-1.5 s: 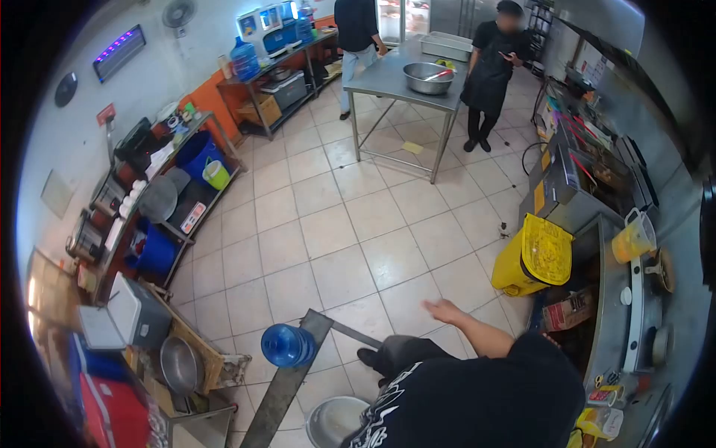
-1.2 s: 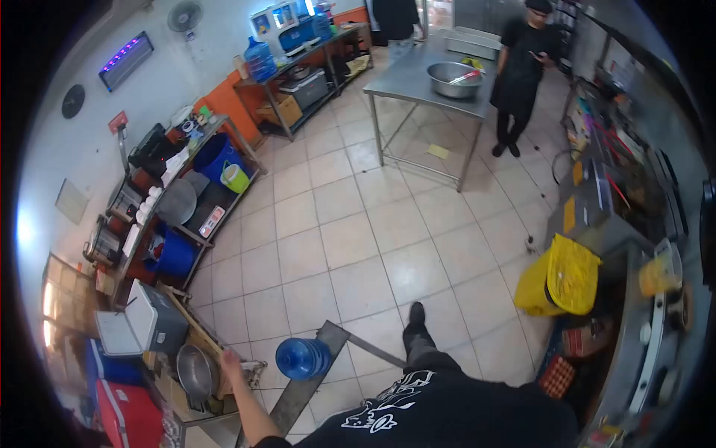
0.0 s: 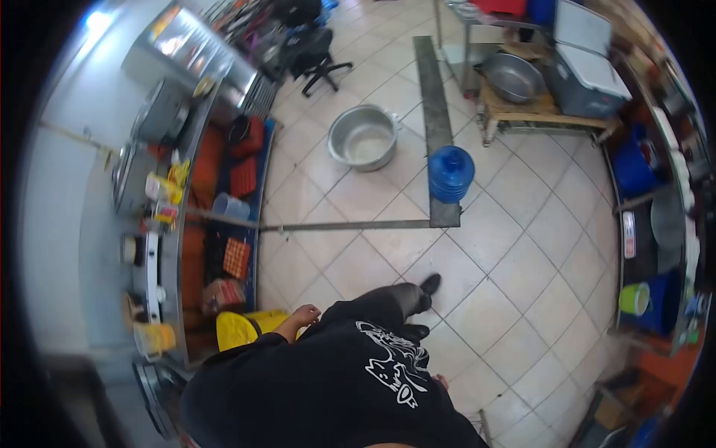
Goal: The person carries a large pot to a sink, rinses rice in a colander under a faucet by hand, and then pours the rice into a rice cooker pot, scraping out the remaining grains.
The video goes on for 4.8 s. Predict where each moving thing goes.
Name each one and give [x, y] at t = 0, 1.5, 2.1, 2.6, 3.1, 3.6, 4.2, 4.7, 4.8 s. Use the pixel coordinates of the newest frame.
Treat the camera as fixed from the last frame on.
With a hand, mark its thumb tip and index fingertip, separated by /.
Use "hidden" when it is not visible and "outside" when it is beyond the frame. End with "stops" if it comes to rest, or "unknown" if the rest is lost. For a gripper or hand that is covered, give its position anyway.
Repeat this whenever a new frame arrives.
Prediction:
large aluminium pot: [364, 138] [353, 118] [315, 95] [279, 147] [405, 371] outside hidden hidden hidden
left hand: [319, 308]/[318, 311] [319, 147]/[329, 151] [294, 137]/[298, 142] [296, 249]/[300, 245] [477, 395]/[476, 382] [597, 374]/[586, 373] [647, 396]/[643, 399] unknown
right hand: [441, 369]/[437, 368] [406, 112]/[405, 126] [381, 83]/[384, 88] [280, 102]/[283, 104] [278, 314]/[280, 306] outside outside unknown

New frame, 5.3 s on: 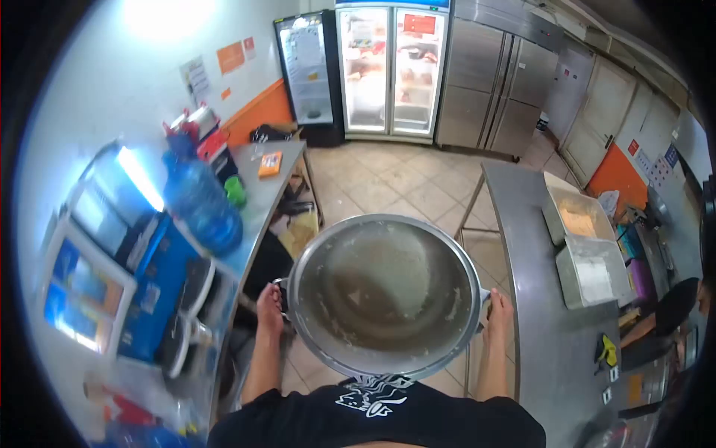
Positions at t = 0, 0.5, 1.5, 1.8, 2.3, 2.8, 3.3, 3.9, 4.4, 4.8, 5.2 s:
large aluminium pot: [384, 296] [410, 148] [501, 101] [531, 107] [539, 117] [535, 120] [530, 117] [535, 124] [459, 66] [446, 50] [427, 40]
left hand: [268, 280]/[275, 285] [335, 136]/[338, 136] [469, 82]/[471, 85] [508, 92]/[510, 96] [519, 103]/[520, 105] [506, 103]/[506, 105] [494, 94]/[497, 97] [501, 101]/[502, 103] [421, 62]/[424, 63] [413, 43]/[415, 46] [399, 31]/[402, 34]
right hand: [495, 285]/[491, 297] [484, 163]/[483, 171] [539, 125]/[535, 126] [563, 127]/[559, 128] [569, 134]/[565, 135] [571, 140]/[568, 141] [569, 144]/[566, 144] [570, 143]/[568, 144] [498, 71]/[496, 72] [474, 55]/[473, 56] [449, 48]/[448, 48]

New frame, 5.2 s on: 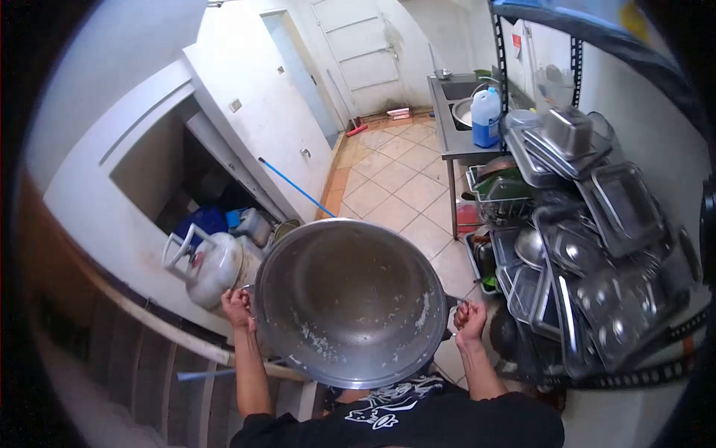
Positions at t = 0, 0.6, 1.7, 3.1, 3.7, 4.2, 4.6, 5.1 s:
large aluminium pot: [350, 302] [359, 143] [418, 60] [457, 117] [456, 124] stops
steel colander of rice: [465, 112] [465, 112] [465, 112] [465, 112] [465, 112] [465, 112] [475, 136] [475, 140]
flexible faucet with round spray head: hidden [473, 93] [473, 93] [473, 93] [473, 93] [475, 99] [473, 113] [473, 119]
left hand: [227, 285]/[244, 288] [287, 128]/[297, 132] [395, 37]/[398, 42] [458, 104]/[454, 106] [458, 111]/[453, 114] [460, 108]/[465, 108] [460, 135]/[463, 141] [473, 133]/[474, 134]
right hand: [474, 297]/[468, 308] [429, 147]/[425, 153] [444, 82]/[439, 83] [476, 121]/[476, 128] [467, 129]/[469, 131] [474, 131]/[475, 134] [452, 156]/[450, 161] [456, 156]/[457, 158]

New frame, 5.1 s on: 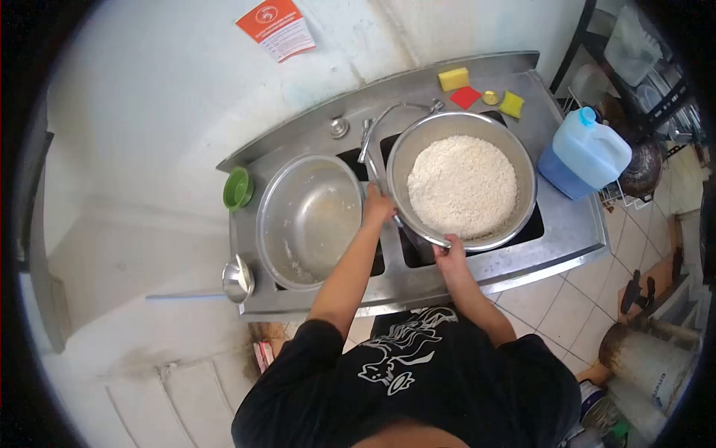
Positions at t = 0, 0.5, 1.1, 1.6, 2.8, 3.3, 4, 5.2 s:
large aluminium pot: [311, 222] [311, 222] [311, 222] [311, 222] [299, 233] [329, 216] [320, 220] [307, 218]
flexible faucet with round spray head: [377, 179] [374, 174] [364, 176] [337, 152] [335, 158] stops
left hand: [390, 186]/[377, 182] [379, 175]/[384, 181] [373, 172]/[379, 183] [341, 141]/[344, 153] [277, 298]/[273, 291] [261, 220]/[261, 210] [239, 213]/[246, 222] [427, 229]/[430, 228]
right hand: [447, 230]/[446, 229] [453, 234]/[453, 235] [456, 236]/[457, 233] [456, 234]/[454, 230] [453, 233]/[445, 230] [464, 232]/[457, 229] [465, 242]/[460, 241] [463, 242]/[454, 235]

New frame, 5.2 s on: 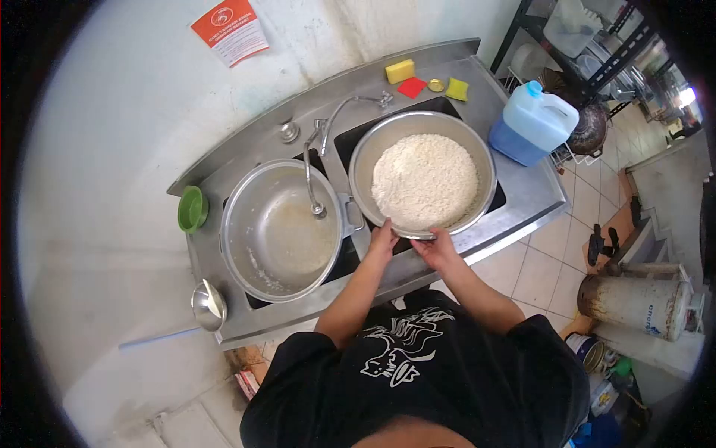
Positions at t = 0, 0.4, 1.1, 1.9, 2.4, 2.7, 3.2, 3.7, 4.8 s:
flexible faucet with narrow nozzle: [341, 105] [341, 105] [341, 105] [370, 117] [408, 118] [382, 120] stops
left hand: [394, 223]/[396, 222] [401, 222]/[399, 217] [344, 204]/[332, 199] [402, 143]/[400, 139] [449, 142]/[444, 140] [421, 148]/[417, 144] [416, 159]/[410, 156] [415, 157]/[409, 152] [413, 146]/[409, 142]
right hand: [431, 224]/[422, 220] [456, 211]/[444, 216] [361, 116]/[357, 107] [420, 110]/[418, 103] [473, 158]/[466, 159] [452, 161]/[448, 159] [430, 158]/[432, 148] [422, 178]/[425, 169] [422, 172]/[425, 162]

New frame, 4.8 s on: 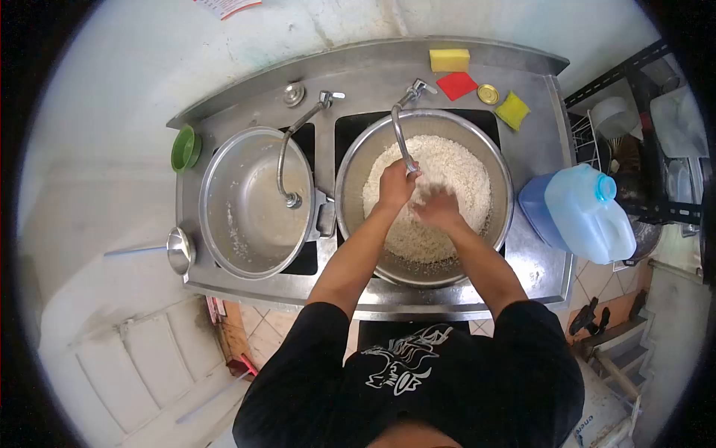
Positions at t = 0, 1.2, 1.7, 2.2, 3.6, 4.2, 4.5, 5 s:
flexible faucet with narrow nozzle: [397, 125] [420, 124] [412, 134] [386, 129] [400, 138] [416, 139] [386, 135] [386, 135]
left hand: [417, 170]/[415, 163] [441, 173]/[436, 167] [427, 194]/[423, 185] [373, 187]/[371, 178] [411, 201]/[408, 191] [427, 198]/[423, 188] [401, 234]/[399, 229] [415, 269]/[414, 268]
right hand: [419, 201]/[430, 187] [438, 173]/[439, 166] [437, 189]/[438, 184] [395, 199]/[404, 177] [427, 218]/[424, 209] [436, 193]/[427, 186] [438, 228]/[442, 222] [423, 263]/[429, 259]

